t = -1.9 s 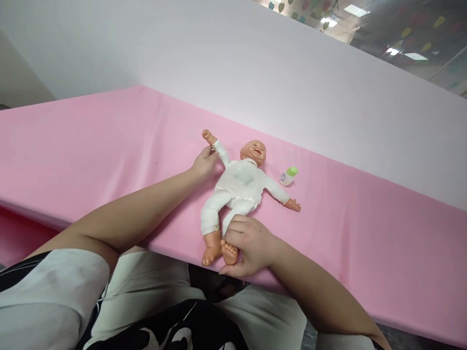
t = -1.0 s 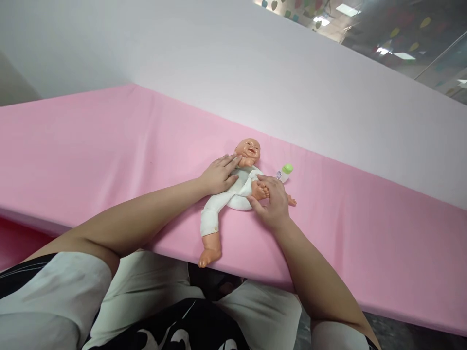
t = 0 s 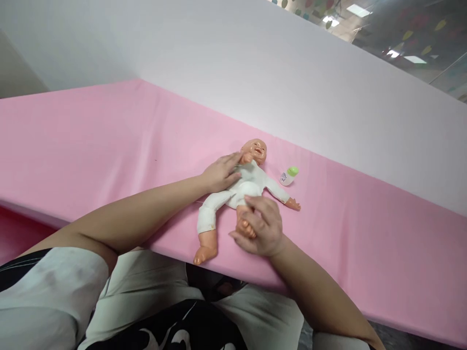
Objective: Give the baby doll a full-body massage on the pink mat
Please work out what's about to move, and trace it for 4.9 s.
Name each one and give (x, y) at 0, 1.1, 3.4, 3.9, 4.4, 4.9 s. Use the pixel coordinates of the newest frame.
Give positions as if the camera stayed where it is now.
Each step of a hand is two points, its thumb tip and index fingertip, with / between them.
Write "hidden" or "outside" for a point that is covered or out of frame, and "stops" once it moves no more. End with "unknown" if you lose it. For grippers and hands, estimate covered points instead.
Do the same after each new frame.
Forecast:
baby doll in white: (243, 185) (240, 183) hidden (238, 173) (240, 178) (247, 181)
left hand: (239, 174)/(242, 151) (205, 142)/(203, 140) unknown
right hand: (230, 234)/(237, 218) (211, 278)/(224, 251) unknown

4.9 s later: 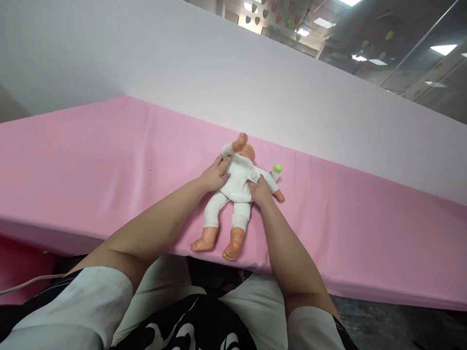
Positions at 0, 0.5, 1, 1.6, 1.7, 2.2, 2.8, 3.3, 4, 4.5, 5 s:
left hand: (230, 176)/(231, 156) (229, 175)/(226, 156) (234, 176)/(235, 171) (235, 178)/(237, 170) (233, 182)/(235, 178) (227, 203)/(237, 175) (237, 198)/(235, 194) (234, 196)/(234, 195) (233, 188)/(233, 190) (232, 191)/(233, 192) (232, 189)/(237, 187)
right hand: (248, 178)/(250, 173) (247, 179)/(251, 173) (251, 178)/(249, 173) (239, 187)/(241, 184) (233, 192)/(238, 183) (234, 205)/(238, 180) (240, 197)/(238, 193) (238, 199)/(236, 195) (240, 193)/(238, 198) (242, 192)/(236, 190) (243, 194)/(238, 184)

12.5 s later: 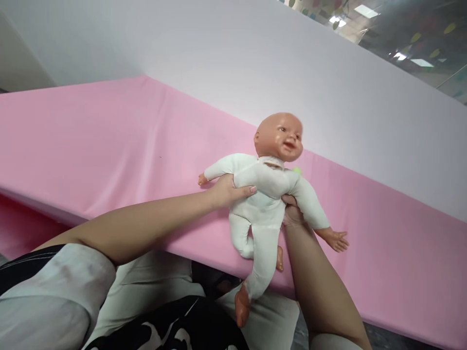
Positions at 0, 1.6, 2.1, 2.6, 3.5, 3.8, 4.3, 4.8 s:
baby doll in white: (264, 197) (255, 192) (256, 184) (256, 181) (246, 196) (245, 195) (244, 202) (245, 198)
left hand: (259, 191)/(257, 179) (244, 187)/(243, 182) (238, 198)/(250, 172) (244, 187)/(247, 180) (236, 180)/(234, 182) (255, 151)/(252, 146) (259, 154)/(254, 145) (256, 151)/(254, 146)
right hand: (278, 192)/(275, 182) (272, 191)/(274, 193) (261, 204)/(264, 186) (265, 202)/(264, 189) (266, 196)/(263, 197) (275, 163)/(277, 160) (262, 154)/(268, 150) unknown

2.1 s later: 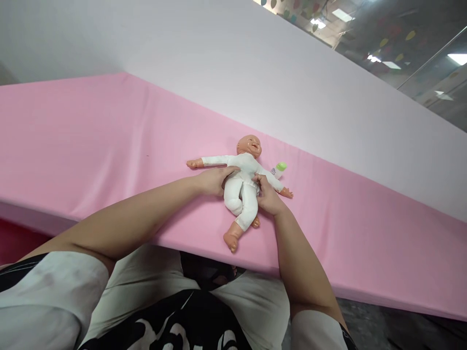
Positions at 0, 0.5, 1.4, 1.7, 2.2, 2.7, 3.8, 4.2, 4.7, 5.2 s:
baby doll in white: (244, 179) (244, 176) (235, 190) (235, 190) (234, 197) stops
left hand: (227, 193)/(238, 168) (232, 181)/(236, 176) (225, 176)/(223, 178) (242, 147)/(240, 143) (247, 150)/(242, 142) (244, 148)/(242, 143) stops
right hand: (250, 197)/(252, 181) (254, 195)/(252, 183) (254, 189)/(251, 190) (262, 158)/(263, 155) (249, 151)/(255, 147) unknown

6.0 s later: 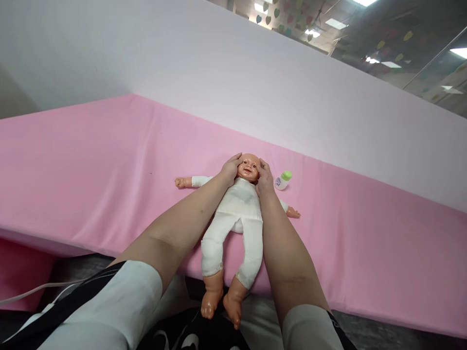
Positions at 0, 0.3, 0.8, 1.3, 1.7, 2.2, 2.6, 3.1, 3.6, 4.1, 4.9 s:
left hand: (246, 159)/(243, 153) (249, 163)/(244, 154) (246, 159)/(245, 153) (249, 163)/(244, 154) (245, 159)/(245, 154) (250, 163)/(245, 153) (244, 158)/(246, 154) (245, 167)/(244, 161) (247, 172)/(243, 157) (244, 166)/(242, 157) (243, 165)/(241, 156)
right hand: (257, 165)/(260, 160) (251, 164)/(259, 159) (258, 163)/(259, 160) (251, 164)/(260, 159) (259, 163)/(260, 160) (252, 163)/(261, 159) (261, 164)/(260, 159) (252, 170)/(259, 163) (249, 171)/(260, 163) (256, 168)/(260, 163) (257, 169)/(260, 164)

